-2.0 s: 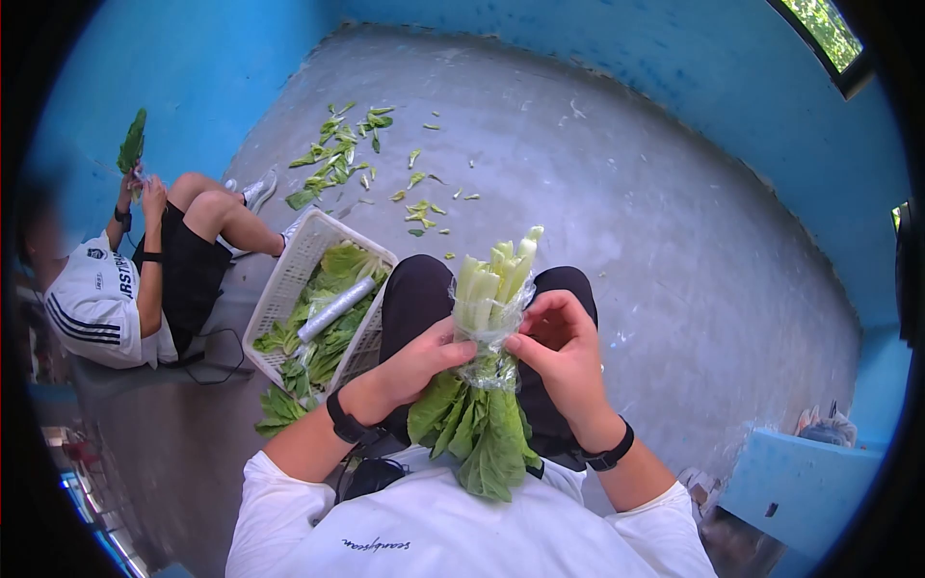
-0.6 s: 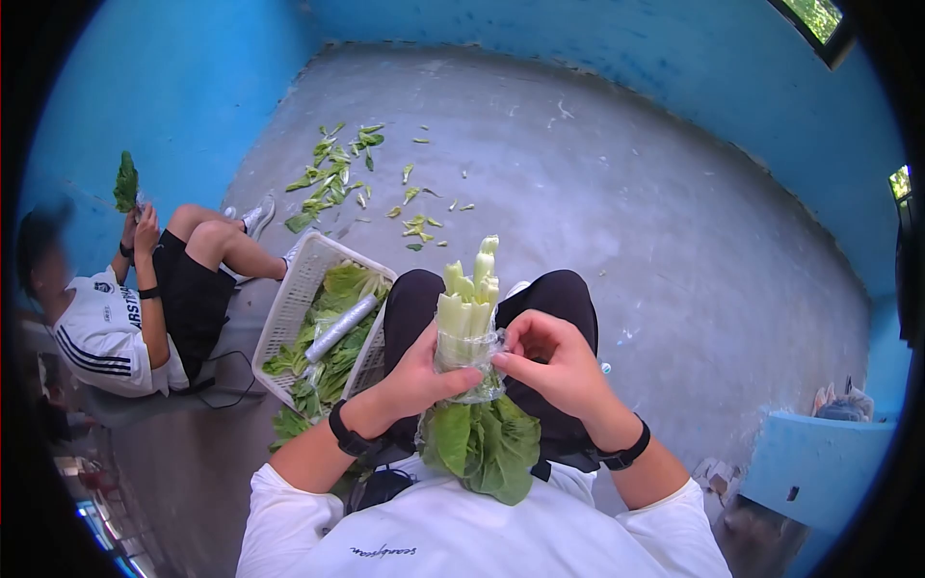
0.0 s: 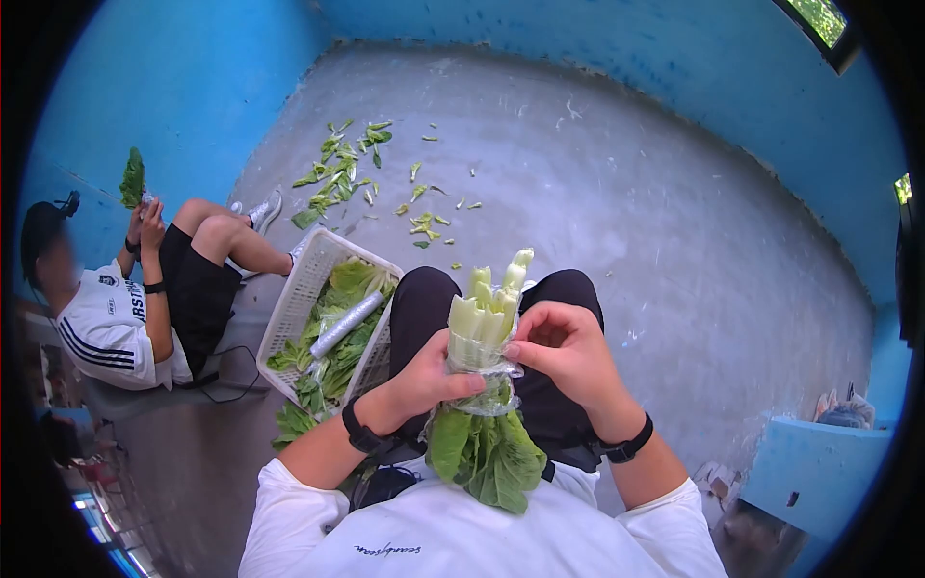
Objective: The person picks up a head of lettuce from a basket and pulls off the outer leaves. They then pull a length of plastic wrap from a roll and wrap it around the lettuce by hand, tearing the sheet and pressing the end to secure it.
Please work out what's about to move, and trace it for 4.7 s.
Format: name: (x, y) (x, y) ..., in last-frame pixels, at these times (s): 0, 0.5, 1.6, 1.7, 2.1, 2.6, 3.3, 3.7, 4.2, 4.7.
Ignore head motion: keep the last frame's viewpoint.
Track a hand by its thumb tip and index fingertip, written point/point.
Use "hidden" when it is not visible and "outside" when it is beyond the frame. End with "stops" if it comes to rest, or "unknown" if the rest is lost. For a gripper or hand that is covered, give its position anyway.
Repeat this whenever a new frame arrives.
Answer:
bunch of leafy lettuce with pale stems: (481, 381) (485, 410) (478, 363) (476, 358) (480, 356) (481, 358) (483, 361) (478, 358) (484, 367) (482, 365)
sheet of clear plastic wrap: (483, 368) (489, 398) (476, 337) (473, 332) (478, 339) (482, 340) stops
left hand: (482, 385)/(505, 335) (466, 391)/(525, 383) (496, 373)/(493, 328) (493, 363)/(485, 321) (502, 364)/(491, 328) (502, 363)/(487, 327) (504, 368)/(487, 325) (500, 361)/(481, 325) (503, 377)/(490, 334) (502, 370)/(484, 328)
right hand: (507, 355)/(508, 332) (506, 397)/(456, 349) (518, 319)/(519, 295) (521, 321)/(527, 302) (497, 343)/(507, 340) (515, 345)/(525, 337) (511, 355)/(523, 356) (502, 366)/(515, 359) (520, 354)/(525, 354) (511, 349)/(524, 329)

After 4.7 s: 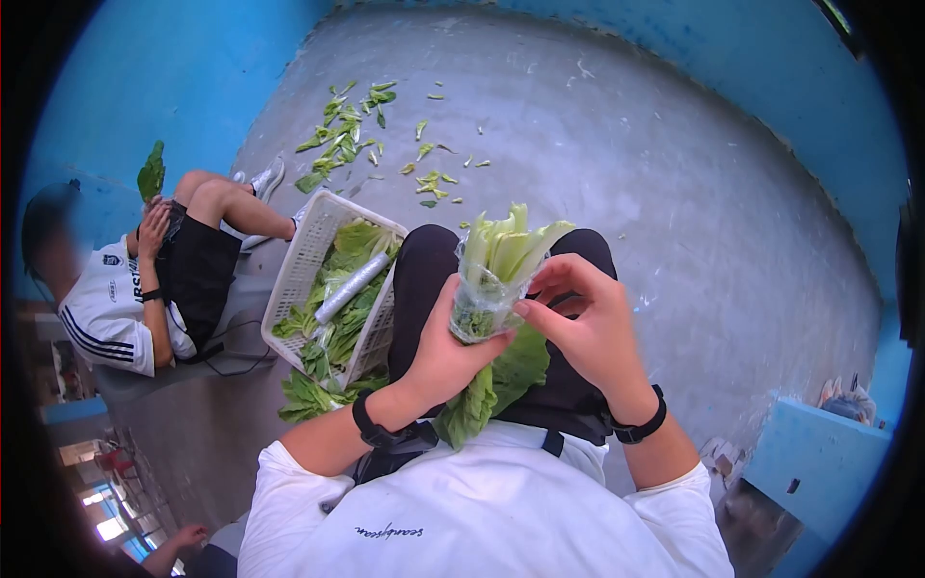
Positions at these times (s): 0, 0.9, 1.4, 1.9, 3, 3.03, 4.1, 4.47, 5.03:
bunch of leafy lettuce with pale stems: (488, 325) (491, 327) (490, 324) (492, 325) (516, 340) (518, 341) (516, 345) (523, 380) (525, 387)
sheet of clear plastic wrap: (487, 305) (490, 308) (490, 304) (494, 303) (518, 321) (521, 321) (517, 323) (528, 370) (531, 375)
left hand: (511, 332)/(491, 285) (514, 338)/(495, 291) (512, 335)/(497, 287) (513, 333)/(499, 282) (531, 360)/(530, 293) (531, 361)/(531, 293) (522, 367)/(537, 315) (504, 415)/(545, 350) (509, 417)/(547, 366)
right hand: (521, 307)/(535, 285) (533, 339)/(531, 325) (521, 330)/(513, 306) (530, 337)/(520, 318) (550, 311)/(553, 318) (549, 311)/(552, 312) (550, 351)/(564, 327) (570, 365)/(575, 353) (557, 342)/(551, 328)

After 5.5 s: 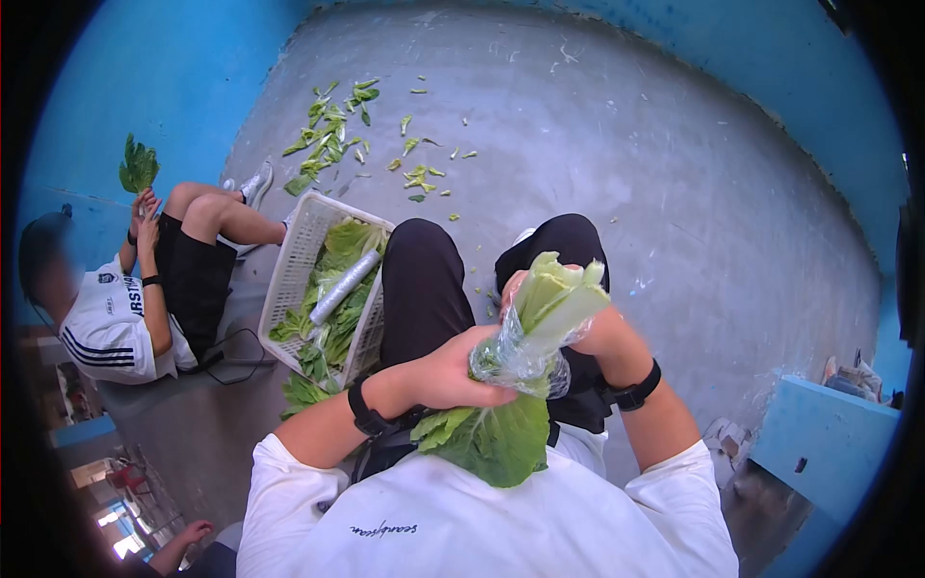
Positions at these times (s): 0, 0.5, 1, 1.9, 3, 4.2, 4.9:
bunch of leafy lettuce with pale stems: (513, 371) (511, 343) (511, 339) (519, 339) (528, 348) (516, 327) (523, 326)
sheet of clear plastic wrap: (520, 357) (517, 322) (518, 313) (534, 311) (539, 331) (529, 293) (538, 277)
left hand: (512, 400)/(538, 359) (518, 367)/(529, 309) (531, 358)/(533, 301) (543, 343)/(545, 302) (544, 361)/(556, 327) (503, 334)/(550, 292) (564, 346)/(570, 299)
right hand: (521, 316)/(508, 304) (624, 257)/(622, 203) (584, 252)/(563, 218) (565, 313)/(560, 301) (601, 370)/(588, 363) (557, 312)/(558, 296) (557, 304)/(556, 291)

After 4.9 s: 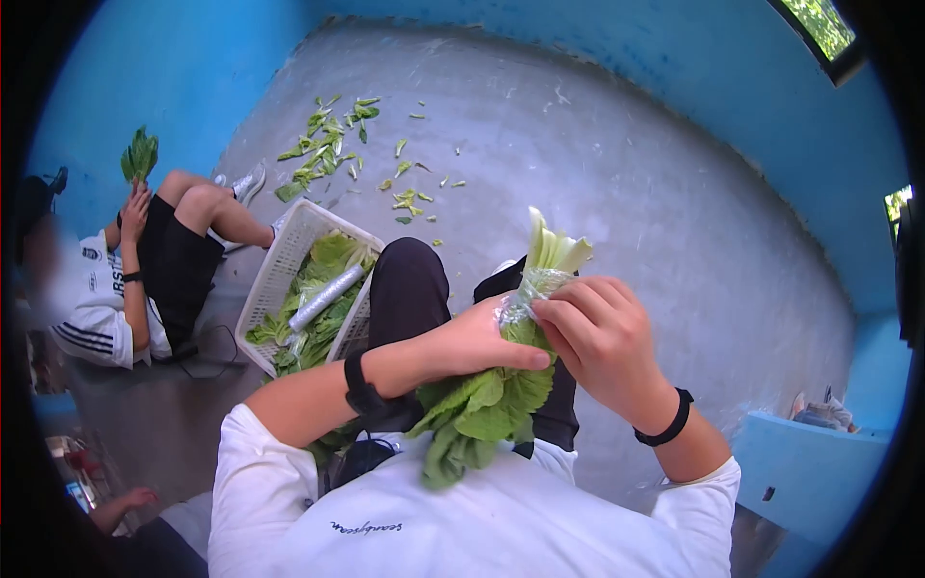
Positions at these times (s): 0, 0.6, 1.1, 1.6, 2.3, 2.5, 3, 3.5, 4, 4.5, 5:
bunch of leafy lettuce with pale stems: (513, 341) (482, 339) (478, 349) (489, 342) (503, 330) (509, 334) (496, 327) (480, 316) (475, 316) (472, 316) (498, 330)
sheet of clear plastic wrap: (530, 299) (499, 299) (498, 321) (499, 318) (517, 301) (517, 316) (503, 299) (483, 287) (473, 282) (469, 282) (511, 306)
left hand: (550, 359)/(554, 321) (516, 329)/(519, 316) (503, 367)/(532, 340) (510, 367)/(529, 335) (509, 341)/(519, 287) (478, 331)/(508, 274) (518, 334)/(517, 288) (498, 300)/(501, 270) (483, 285)/(481, 275) (478, 281)/(494, 280) (519, 336)/(498, 299)
right hand: (546, 322)/(547, 310) (537, 318)/(531, 309) (554, 337)/(531, 338) (521, 330)/(525, 316) (527, 309)/(498, 292) (529, 326)/(506, 305) (501, 318)/(497, 292) (517, 335)/(525, 315) (539, 325)/(539, 309) (522, 336)/(528, 325) (552, 352)/(561, 354)

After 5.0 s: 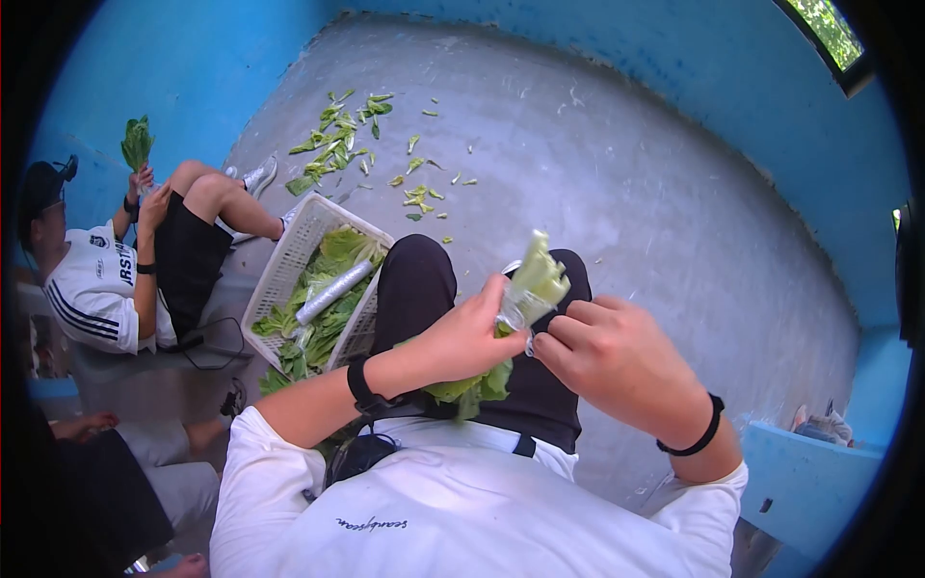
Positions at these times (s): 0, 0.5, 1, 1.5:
bunch of leafy lettuce with pale stems: (506, 329) (490, 348) (516, 355) (505, 320)
sheet of clear plastic wrap: (520, 306) (551, 373) (544, 368) (525, 305)
left hand: (527, 336)/(507, 298) (540, 404)/(534, 359) (544, 397)/(539, 338) (532, 334)/(527, 281)
right hand: (560, 354)/(569, 356) (562, 345)/(569, 333) (548, 344)/(551, 339) (551, 337)/(554, 332)

